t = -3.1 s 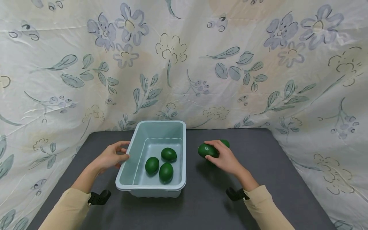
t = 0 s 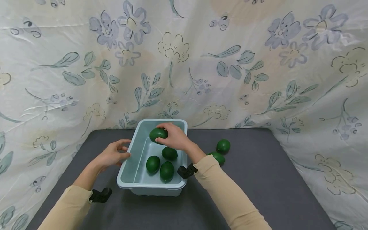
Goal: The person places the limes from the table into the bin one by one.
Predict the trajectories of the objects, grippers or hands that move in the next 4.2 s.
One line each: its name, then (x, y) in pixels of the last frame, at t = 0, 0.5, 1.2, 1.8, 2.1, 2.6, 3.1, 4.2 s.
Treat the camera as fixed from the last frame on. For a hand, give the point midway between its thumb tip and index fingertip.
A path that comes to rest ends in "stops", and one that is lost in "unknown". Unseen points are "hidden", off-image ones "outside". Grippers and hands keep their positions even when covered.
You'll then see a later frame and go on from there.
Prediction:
green lime: (159, 135) (167, 156) stops
right hand: (157, 134) (155, 132) (164, 128) (187, 130) (199, 133) (209, 141) (211, 150) (213, 157)

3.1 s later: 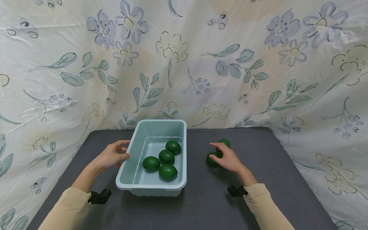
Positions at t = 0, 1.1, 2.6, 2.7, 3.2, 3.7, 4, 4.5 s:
green lime: (214, 159) (215, 159) (211, 145) (210, 144) (204, 138) (194, 132) (187, 130) (176, 132)
right hand: (211, 150) (213, 157) (208, 144) (207, 142) (201, 135) (191, 130) (184, 128) (173, 129)

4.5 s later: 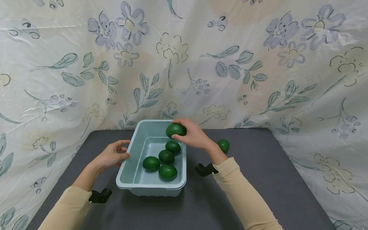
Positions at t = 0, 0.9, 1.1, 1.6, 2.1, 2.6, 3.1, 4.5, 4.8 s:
green lime: (176, 132) (158, 138) (154, 140) (151, 144) (147, 175) stops
right hand: (173, 129) (153, 137) (150, 139) (146, 143) (149, 140) (162, 135) (185, 132) (221, 136) (223, 139)

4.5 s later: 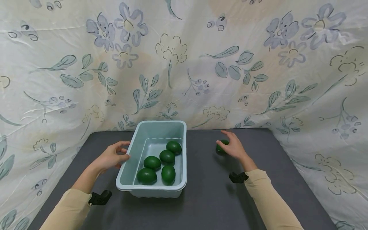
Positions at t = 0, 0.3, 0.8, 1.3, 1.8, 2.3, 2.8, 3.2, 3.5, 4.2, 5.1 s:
green lime: (223, 147) (223, 147) (223, 147) (223, 147) (223, 145) (216, 140) (209, 134) (204, 129) (197, 125) (179, 124) (159, 130)
right hand: (221, 136) (223, 139) (223, 142) (223, 144) (222, 142) (216, 137) (208, 132) (202, 127) (196, 123) (177, 122) (157, 128)

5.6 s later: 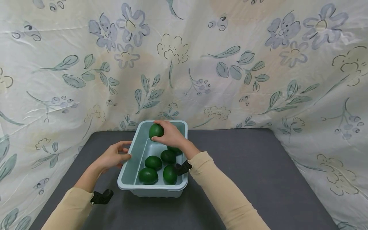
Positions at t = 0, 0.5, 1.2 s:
green lime: (156, 132) (158, 149) (158, 149)
right hand: (154, 130) (156, 128) (168, 128)

